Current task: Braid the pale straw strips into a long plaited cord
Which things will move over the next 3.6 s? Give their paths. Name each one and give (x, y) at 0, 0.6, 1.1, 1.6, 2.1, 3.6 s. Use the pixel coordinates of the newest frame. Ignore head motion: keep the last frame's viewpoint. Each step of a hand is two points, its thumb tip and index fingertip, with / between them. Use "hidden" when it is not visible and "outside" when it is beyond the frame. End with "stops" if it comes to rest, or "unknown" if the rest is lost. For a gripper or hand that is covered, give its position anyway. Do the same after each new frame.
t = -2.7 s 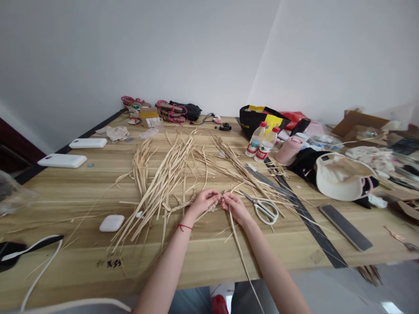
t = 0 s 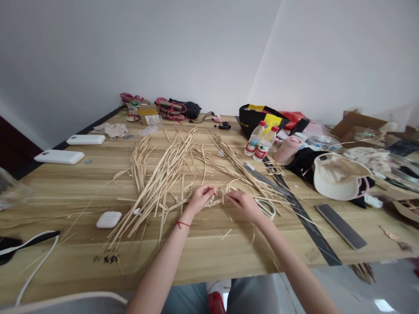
right hand: (228, 199)/(224, 200) (225, 193)/(224, 190) (220, 192)/(220, 192) (221, 193)/(220, 193) (224, 191)/(222, 188) (223, 193)/(221, 189)

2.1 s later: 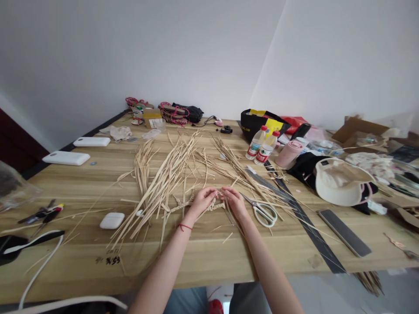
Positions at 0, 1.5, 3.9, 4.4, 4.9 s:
right hand: (225, 194)/(224, 190) (224, 196)/(223, 192) (200, 190)/(196, 181) (194, 196)/(190, 187) (159, 271)/(150, 229)

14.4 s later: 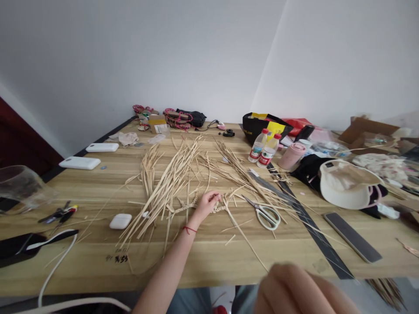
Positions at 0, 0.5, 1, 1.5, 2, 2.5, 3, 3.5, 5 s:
crumpled beige tissue: hidden (181, 213) (206, 184) (263, 163) (263, 171) stops

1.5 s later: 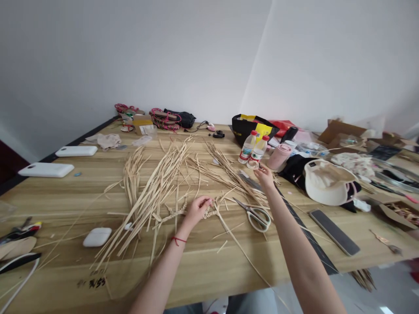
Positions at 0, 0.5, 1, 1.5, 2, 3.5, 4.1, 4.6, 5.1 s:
crumpled beige tissue: (253, 165) (253, 173) stops
right hand: (255, 168)/(260, 167) (228, 191)/(229, 184) (217, 204)/(215, 198) (218, 203)/(216, 201) (217, 205)/(217, 204) (218, 203)/(217, 203) (217, 204)/(216, 205) (216, 204)/(215, 204) (214, 206)/(212, 205)

